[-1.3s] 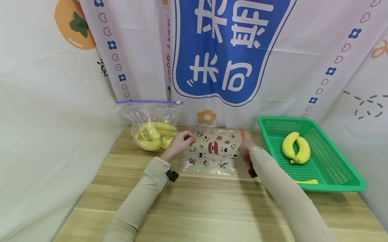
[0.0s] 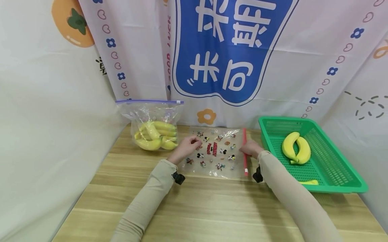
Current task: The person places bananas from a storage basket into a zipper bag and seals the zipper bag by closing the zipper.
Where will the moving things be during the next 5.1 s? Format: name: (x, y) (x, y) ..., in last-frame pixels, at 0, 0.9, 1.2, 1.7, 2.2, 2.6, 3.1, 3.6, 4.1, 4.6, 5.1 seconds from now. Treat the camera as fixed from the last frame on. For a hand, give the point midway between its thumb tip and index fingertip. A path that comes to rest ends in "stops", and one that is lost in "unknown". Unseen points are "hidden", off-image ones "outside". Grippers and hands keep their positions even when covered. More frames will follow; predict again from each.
clear cartoon-print bag with red zipper: (215, 152) (214, 152) (213, 154) (211, 158) (211, 159) (211, 159) (209, 159) (205, 159) (207, 159) (211, 156) (212, 155)
left hand: (197, 144) (206, 138) (210, 137) (209, 136) (207, 136) (208, 136) (207, 137) (202, 136) (203, 136) (207, 144) (202, 142)
right hand: (237, 150) (222, 147) (218, 149) (211, 154) (209, 154) (211, 153) (211, 152) (209, 153) (208, 152) (216, 146) (223, 144)

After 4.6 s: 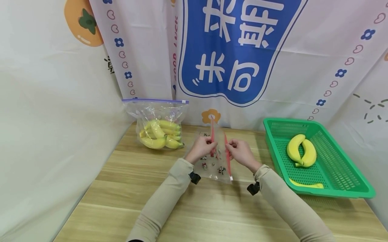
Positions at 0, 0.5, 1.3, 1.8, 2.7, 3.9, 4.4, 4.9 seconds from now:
clear cartoon-print bag with red zipper: (215, 156) (216, 155) (217, 150) (214, 147) (212, 149) (212, 155) stops
left hand: (211, 144) (206, 142) (205, 136) (201, 134) (196, 129) (206, 133) stops
right hand: (220, 146) (227, 144) (234, 140) (236, 139) (236, 142) (257, 137) (277, 155) (279, 166)

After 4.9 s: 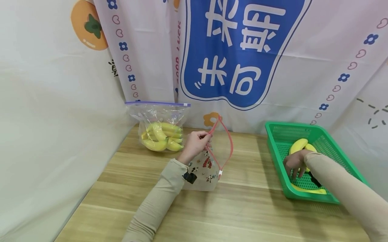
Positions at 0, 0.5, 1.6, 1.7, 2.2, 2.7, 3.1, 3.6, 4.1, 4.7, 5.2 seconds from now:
yellow banana: (307, 190) (307, 190) (299, 183) (299, 183) (299, 184) (297, 185) (296, 185) (295, 181) (294, 179) (292, 173) (289, 159)
right hand: (281, 170) (277, 172) (279, 160) (280, 159) (279, 165) (285, 175) (279, 173) (277, 164) (277, 162) (279, 157) (279, 144)

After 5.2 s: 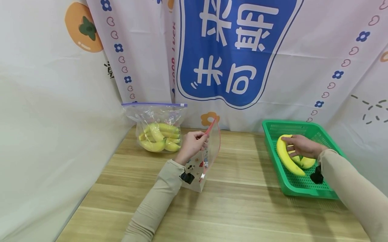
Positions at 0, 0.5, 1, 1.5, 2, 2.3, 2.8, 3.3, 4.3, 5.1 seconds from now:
clear cartoon-print bag with red zipper: (202, 160) (202, 159) (203, 159) (205, 158) (206, 158) (206, 158) (210, 156) (214, 154) stops
yellow banana: (284, 157) (277, 142) (261, 138) (248, 130) (236, 127) (232, 126) (229, 135) (226, 141) (217, 157) (214, 161)
left hand: (203, 136) (204, 136) (205, 135) (208, 135) (209, 135) (209, 136) (208, 133) (210, 131) (213, 128) (214, 129)
right hand: (275, 142) (272, 129) (261, 124) (252, 119) (242, 116) (239, 117) (235, 127) (230, 135) (224, 151) (222, 152)

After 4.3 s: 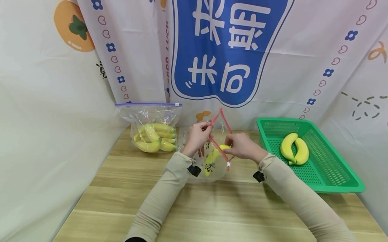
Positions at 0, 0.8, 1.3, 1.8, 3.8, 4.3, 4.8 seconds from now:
yellow banana: (213, 156) (209, 160) (208, 162) (206, 165) stops
right hand: (219, 150) (217, 151) (244, 131) (270, 128) unknown

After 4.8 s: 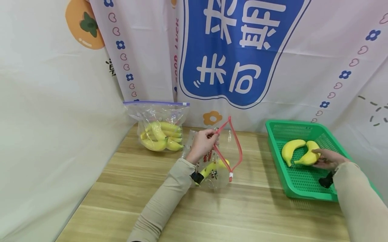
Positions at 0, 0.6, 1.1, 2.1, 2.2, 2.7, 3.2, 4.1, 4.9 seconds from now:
yellow banana: (313, 154) (308, 145) (293, 142) (259, 151) (258, 152) (251, 152) (243, 151) (229, 154) (219, 162)
right hand: (306, 154) (300, 141) (283, 140) (253, 147) (251, 148) (244, 148) (236, 146) (224, 151) (221, 155)

